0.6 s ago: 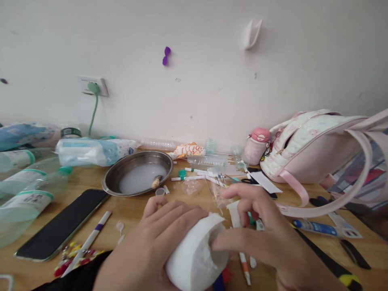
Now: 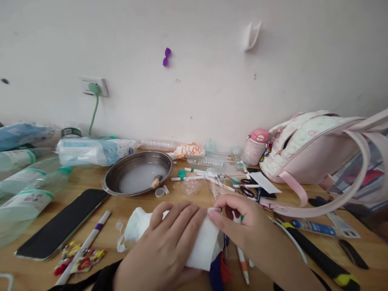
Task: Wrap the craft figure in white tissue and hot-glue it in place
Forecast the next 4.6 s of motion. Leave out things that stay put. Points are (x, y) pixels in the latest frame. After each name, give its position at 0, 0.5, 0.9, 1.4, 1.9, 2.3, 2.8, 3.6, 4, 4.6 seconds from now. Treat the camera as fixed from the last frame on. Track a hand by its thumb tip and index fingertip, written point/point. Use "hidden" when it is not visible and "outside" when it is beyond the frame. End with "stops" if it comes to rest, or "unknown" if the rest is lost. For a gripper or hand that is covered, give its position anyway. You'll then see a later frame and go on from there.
white tissue-covered craft figure: (170, 234) (171, 233) (172, 232) (173, 220) (170, 206) (181, 190) (195, 198) (182, 204) (184, 207) (180, 233)
white tissue sheet: (205, 241) (196, 230) (197, 233) (206, 227) (196, 205) (189, 187) (199, 203) (188, 194) (191, 198) (189, 206)
left hand: (210, 262)/(207, 215) (186, 266)/(195, 198) (169, 254)/(189, 203) (179, 230)/(196, 203) (181, 210)/(193, 191) (189, 207)/(174, 170) (179, 199)/(188, 182) (184, 198)/(171, 181) (178, 188)/(175, 195) (170, 185)/(177, 188)
right hand: (212, 211)/(214, 219) (207, 205)/(207, 212) (206, 202)/(206, 208) (213, 197)/(210, 180) (195, 215)/(193, 185) (201, 204)/(208, 181) (207, 192)/(209, 178) (201, 202)/(207, 204) (208, 191)/(204, 186) (204, 191)/(201, 195)

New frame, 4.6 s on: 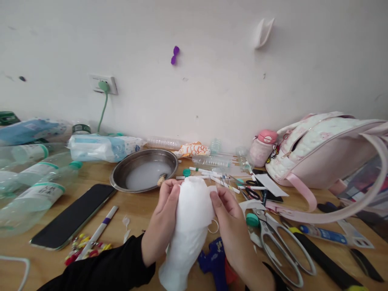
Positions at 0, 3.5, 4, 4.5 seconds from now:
white tissue-covered craft figure: (187, 233) (174, 229) (169, 237) (181, 230)
white tissue sheet: (195, 205) (183, 196) (184, 200) (183, 192)
blue hot glue gun: (214, 260) hidden hidden (262, 227)
small white tissue scrap: (251, 207) hidden hidden (221, 207)
left hand: (177, 183)/(184, 187) (171, 189)/(189, 195) (174, 190)/(188, 199) (177, 187)/(192, 192)

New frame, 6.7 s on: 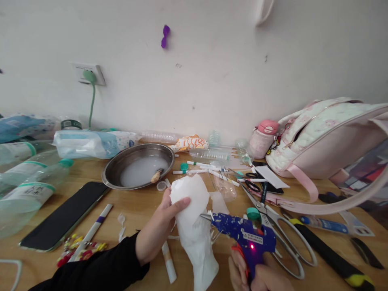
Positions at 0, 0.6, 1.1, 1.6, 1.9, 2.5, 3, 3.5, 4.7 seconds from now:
blue hot glue gun: (246, 238) (252, 235) (253, 233) (257, 238) (248, 236) (252, 230) (244, 242) hidden (260, 234)
left hand: (190, 195)/(187, 182) (187, 198)/(187, 180) (183, 201)/(191, 183) (187, 200)/(193, 187) (189, 201)/(192, 185) (189, 200)/(192, 187) (192, 196)/(182, 187) (192, 197)/(178, 190) (187, 197)/(191, 188)
right hand: (251, 289)/(245, 277) (252, 280)/(250, 271) (255, 280)/(248, 268) outside/(241, 264) (253, 287)/(234, 263) (256, 280)/(239, 258) (247, 288)/(232, 271) unknown

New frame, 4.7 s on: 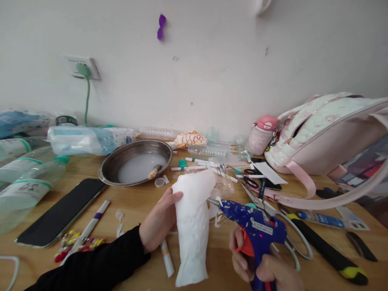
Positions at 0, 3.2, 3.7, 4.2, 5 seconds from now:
blue hot glue gun: (257, 229) (245, 234) (259, 230) (260, 235) (249, 231)
left hand: (185, 193)/(188, 184) (189, 205)/(196, 194) (190, 205)/(197, 196) (192, 205)/(197, 196) (190, 205)/(196, 200)
right hand: (256, 272)/(242, 246) (243, 268)/(240, 265) (250, 259)/(245, 253) (250, 265)/(239, 251) (246, 260)/(236, 245)

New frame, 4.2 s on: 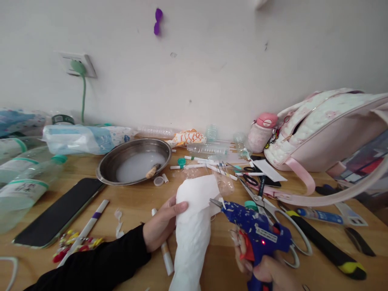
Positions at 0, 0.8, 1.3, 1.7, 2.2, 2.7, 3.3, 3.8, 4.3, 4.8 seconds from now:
white tissue-covered craft figure: (192, 235) (191, 234) (192, 235) (192, 235) (192, 236) (192, 237) (192, 236) (192, 237) (189, 238) (183, 244)
white tissue sheet: (196, 193) (195, 191) (197, 192) (197, 193) (197, 194) (198, 194) (197, 195) (197, 197) (195, 199) (195, 208)
blue hot glue gun: (259, 232) (249, 229) (250, 229) (248, 229) (251, 229) (264, 228) (258, 226) (254, 227) (249, 227) (255, 241)
left hand: (191, 203)/(196, 194) (189, 204)/(195, 198) (187, 205)/(193, 204) (187, 205)/(193, 202) (187, 207)/(195, 198) (189, 206)/(195, 198) (188, 204)/(196, 198) (188, 209)/(197, 200) (184, 212)/(196, 203) (181, 216)/(194, 212)
right hand: (249, 262)/(239, 248) (246, 257)/(235, 242) (250, 261)/(234, 244) (250, 264)/(237, 250) (250, 260)/(242, 253) (260, 257)/(244, 237) (252, 257)/(238, 240) (253, 258)/(237, 241) (250, 260)/(234, 241) (254, 282)/(241, 264)

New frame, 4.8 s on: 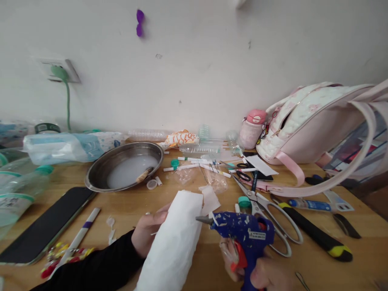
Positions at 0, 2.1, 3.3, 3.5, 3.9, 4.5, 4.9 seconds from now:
blue hot glue gun: (246, 235) (245, 225) (242, 224) (242, 227) (241, 226) (242, 222) (246, 219)
left hand: (171, 217)/(185, 212) (173, 216)/(185, 217) (173, 213)/(183, 216) (175, 214)/(184, 215) (176, 213)/(187, 211) (179, 218)/(194, 195) (177, 220)/(194, 194)
right hand: (246, 275)/(233, 259) (246, 261)/(241, 254) (244, 257)/(232, 243) (244, 260)/(228, 244) (243, 257)/(229, 244) (241, 254)/(231, 242) (246, 253)/(232, 241)

